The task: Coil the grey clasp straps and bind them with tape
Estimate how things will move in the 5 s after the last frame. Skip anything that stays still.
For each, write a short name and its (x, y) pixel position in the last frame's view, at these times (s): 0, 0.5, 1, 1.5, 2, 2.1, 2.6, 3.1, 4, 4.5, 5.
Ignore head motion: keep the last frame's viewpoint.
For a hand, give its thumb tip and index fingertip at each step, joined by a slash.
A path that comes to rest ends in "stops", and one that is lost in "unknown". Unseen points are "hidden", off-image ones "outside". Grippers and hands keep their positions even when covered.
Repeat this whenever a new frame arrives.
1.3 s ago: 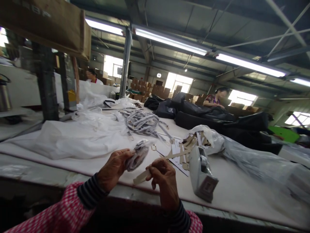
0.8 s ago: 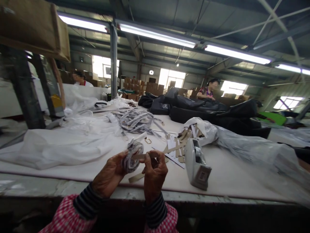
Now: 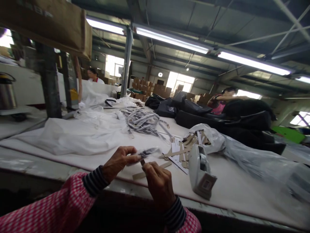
grey clasp strap: (143, 155) (140, 159) (138, 161) (137, 160) (138, 163) (137, 163) (139, 162) (139, 158) stops
left hand: (142, 157)/(137, 160) (140, 169)/(136, 169) (138, 171)/(136, 169) (139, 169)/(138, 164) (139, 168)/(138, 163) (139, 169)/(140, 163) (140, 168)/(143, 163) (140, 167)/(141, 165) (137, 166)/(138, 167) (135, 168)/(138, 165) (137, 165)/(139, 163)
right hand: (148, 169)/(143, 169) (140, 172)/(141, 177) (141, 168)/(141, 166) (140, 167)/(140, 165) (140, 166)/(141, 165) (140, 165)/(140, 164) (140, 164)/(140, 164) (142, 161)/(140, 165) (143, 175)/(138, 169) (145, 178)/(138, 164) (145, 181)/(137, 163)

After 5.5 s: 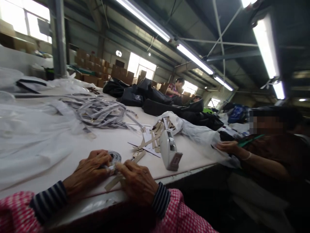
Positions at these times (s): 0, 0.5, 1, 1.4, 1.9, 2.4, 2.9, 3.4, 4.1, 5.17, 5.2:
grey clasp strap: (113, 160) (114, 161) (114, 161) (113, 161) (113, 161) (110, 161) (111, 160) (112, 162) (112, 162) (98, 158) (97, 158)
piece of clear tape: hidden hidden (181, 154) (178, 162) (110, 170) (110, 169) (111, 170) (110, 172) hidden hidden hidden
right hand: (126, 178)/(118, 163) (180, 151)/(180, 155) (182, 153)/(183, 156) (179, 162)/(183, 167) (109, 168)/(114, 174) (110, 170)/(111, 173) (112, 167)/(117, 178) (109, 171)/(117, 178) (109, 173)/(119, 166) (110, 156)/(104, 160) (108, 156)/(103, 159)

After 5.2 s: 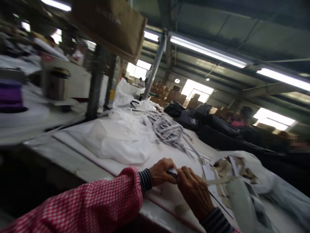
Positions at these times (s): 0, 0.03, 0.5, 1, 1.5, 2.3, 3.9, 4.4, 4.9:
grey clasp strap: (172, 173) (173, 173) (38, 175) hidden hidden hidden hidden hidden hidden
grey clasp strap: hidden hidden hidden hidden hidden (184, 162) hidden hidden outside
left hand: (178, 185)/(176, 175) (179, 187)/(177, 176) (68, 182)/(66, 178) unknown

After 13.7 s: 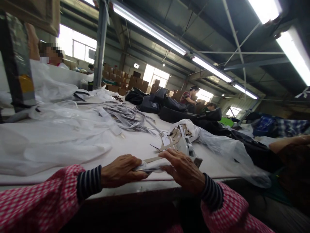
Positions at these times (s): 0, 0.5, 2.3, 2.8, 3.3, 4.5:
grey clasp strap: (149, 167) (145, 174) (136, 154) (136, 148) stops
left hand: (149, 175)/(137, 177) (144, 155)/(140, 185) (134, 159)/(132, 159) (134, 154)/(134, 154) (134, 153)/(133, 152) (137, 153)/(136, 155)
right hand: (161, 168)/(157, 161) (151, 182)/(143, 168) (142, 161)/(139, 150) (137, 154)/(136, 153) (140, 153)/(137, 150) (152, 148)/(148, 144)

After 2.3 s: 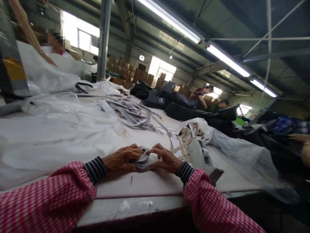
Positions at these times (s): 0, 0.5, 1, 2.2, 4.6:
grey clasp strap: (143, 160) (142, 151) (142, 150) (143, 152) hidden
left hand: (141, 168)/(138, 167) (140, 159)/(140, 159) (140, 157)/(139, 156) (144, 157)/(142, 159) unknown
right hand: (150, 168)/(146, 154) (143, 158)/(143, 157) (147, 157)/(144, 153) (161, 152)/(156, 147) (165, 161)/(163, 163)

